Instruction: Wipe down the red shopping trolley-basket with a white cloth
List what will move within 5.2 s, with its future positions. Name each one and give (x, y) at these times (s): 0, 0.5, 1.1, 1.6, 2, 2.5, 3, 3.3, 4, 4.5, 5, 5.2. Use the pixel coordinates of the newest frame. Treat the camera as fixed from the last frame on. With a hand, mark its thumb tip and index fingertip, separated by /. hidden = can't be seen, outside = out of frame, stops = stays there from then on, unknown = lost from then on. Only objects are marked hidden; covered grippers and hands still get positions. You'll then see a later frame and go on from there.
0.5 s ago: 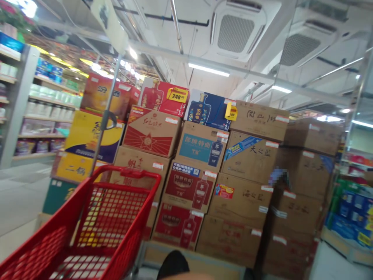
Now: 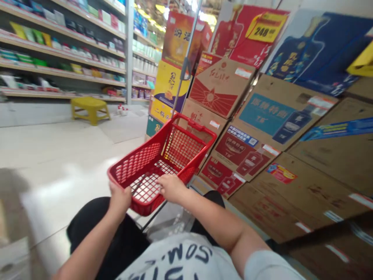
red shopping trolley: (162, 167) (164, 166) (163, 173) (165, 167) (167, 168) (166, 167) (168, 166) (167, 167) (164, 170) (172, 172) (180, 175) (182, 175)
white cloth: hidden (147, 201) (153, 189) (145, 180) (152, 180) (148, 179) (150, 178) (147, 189) (157, 180) (152, 181) (157, 184) (152, 185)
right hand: (156, 193)/(151, 188) (151, 201)/(143, 195) (152, 193)/(145, 185) (144, 195)/(137, 188) (150, 191)/(143, 187) (149, 193)/(143, 185) (147, 189)/(137, 187) (152, 196)/(144, 185) (156, 184)/(155, 175) (152, 187)/(149, 179) (156, 190)/(156, 182) (151, 192)/(154, 182)

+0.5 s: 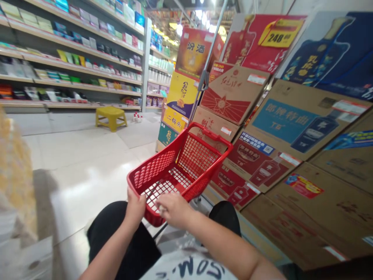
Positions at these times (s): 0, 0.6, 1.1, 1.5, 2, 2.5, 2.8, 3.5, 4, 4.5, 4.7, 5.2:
red shopping trolley: (177, 173) (176, 180) (178, 173) (180, 175) (179, 173) (181, 173) (180, 174) (177, 176) (185, 179) (193, 182) (195, 183) (198, 185)
white cloth: (161, 208) (167, 196) (160, 187) (166, 187) (162, 185) (165, 184) (161, 196) (171, 187) (166, 187) (171, 191) (166, 191) (174, 193)
left hand: (145, 193)/(135, 181) (134, 187)/(129, 173) (133, 189)/(131, 180) (133, 190)/(132, 175) (131, 187)/(129, 173) (129, 186)/(127, 173) (129, 186)/(127, 173) (124, 181)/(126, 167) (128, 167)/(127, 163) (151, 178)/(152, 181) (153, 176)/(155, 178) (157, 174)/(158, 178)
right hand: (165, 208)/(158, 202) (166, 200)/(160, 192) (159, 201)/(152, 194) (164, 198)/(158, 194) (163, 200)/(157, 191) (162, 196)/(153, 194) (166, 203)/(158, 192) (170, 190)/(169, 182) (165, 193)/(163, 186) (169, 198)/(170, 189) (165, 199)/(167, 189) (174, 198)/(176, 189)

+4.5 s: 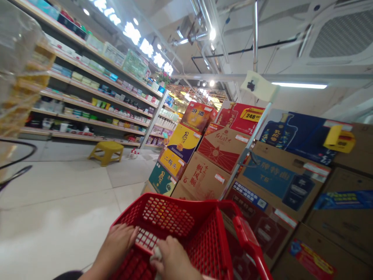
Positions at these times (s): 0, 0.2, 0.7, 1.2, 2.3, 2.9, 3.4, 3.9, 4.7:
red shopping trolley: (184, 243) (186, 244) (189, 248) (186, 244) hidden hidden (189, 231) (191, 244) (191, 243)
white cloth: (156, 255) (150, 254) (159, 258) (160, 250) hidden hidden (169, 247) (180, 256) (176, 253)
left hand: (137, 231)/(136, 237) (140, 229)/(140, 233) (145, 227)/(144, 232) (146, 225)/(145, 231) unknown
right hand: (152, 266)/(156, 250) (146, 267)/(152, 251) (157, 268)/(162, 253) (166, 259)/(165, 247) unknown

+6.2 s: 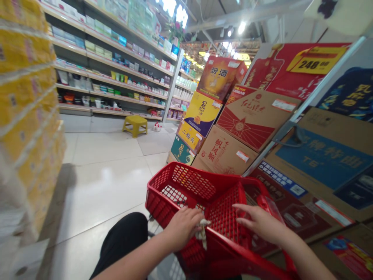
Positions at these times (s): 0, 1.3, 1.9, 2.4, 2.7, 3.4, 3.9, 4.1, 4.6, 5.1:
red shopping trolley: (207, 214) (206, 206) (208, 206) (208, 207) (208, 204) (207, 202) stops
white cloth: (202, 229) (199, 219) (190, 209) hidden hidden hidden hidden hidden (202, 204) (207, 210)
left hand: (200, 228)/(204, 220) (201, 207)/(202, 206) (200, 207)/(198, 207) (202, 211)/(202, 207) (198, 204)/(196, 203) (199, 208)/(198, 203) (205, 217)/(205, 208) (204, 219)/(206, 206) (205, 220)/(207, 206) (207, 224)/(209, 208)
right hand: (238, 221)/(231, 209) (213, 208)/(213, 209) (221, 236)/(217, 226) (218, 233)/(210, 219) (218, 234)/(209, 221) (217, 230)/(211, 218) (216, 230)/(210, 219) (216, 229)/(211, 218) stops

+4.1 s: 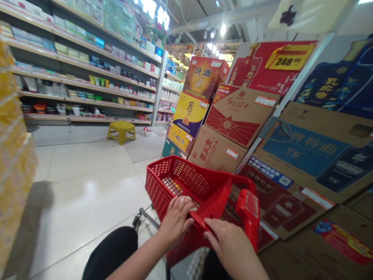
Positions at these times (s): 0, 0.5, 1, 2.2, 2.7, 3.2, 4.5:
red shopping trolley: (198, 204) (199, 204) (199, 204) (197, 200) (196, 198) (197, 196) (183, 187)
white cloth: hidden (193, 209) (199, 215) (201, 213) (197, 208) (198, 212) hidden
left hand: (197, 225)/(198, 211) (198, 226)/(199, 211) (200, 230)/(202, 212) (196, 220)/(202, 210) (195, 214)/(202, 211) (199, 216)/(205, 216) (170, 185)/(166, 188)
right hand: (209, 234)/(204, 223) (209, 233)/(203, 223) (209, 232)/(204, 226) (220, 233)/(225, 246) (209, 224)/(207, 233) (227, 216)/(219, 213) (198, 184)/(197, 178)

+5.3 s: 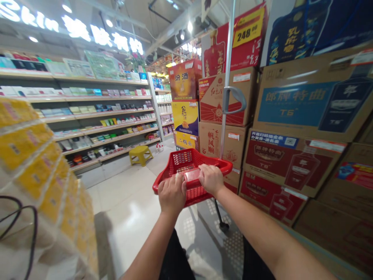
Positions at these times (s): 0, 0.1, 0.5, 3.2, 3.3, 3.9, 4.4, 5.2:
red shopping trolley: (189, 177) (189, 177) (188, 177) (195, 175) (195, 175) (197, 181) stops
white cloth: hidden hidden (180, 178) (197, 171) (198, 173) (188, 187) (202, 175) (191, 183)
left hand: (185, 181)/(182, 176) (186, 176)/(181, 180) (188, 186)/(183, 176) (202, 181)/(200, 168) (202, 183)/(202, 170) unknown
right hand: (201, 172)/(199, 167) (201, 172)/(199, 168) (201, 172)/(199, 167) (205, 175)/(206, 172) (206, 176)/(206, 172) (185, 182)/(185, 171) (206, 179)/(204, 174) (194, 186)/(191, 179)

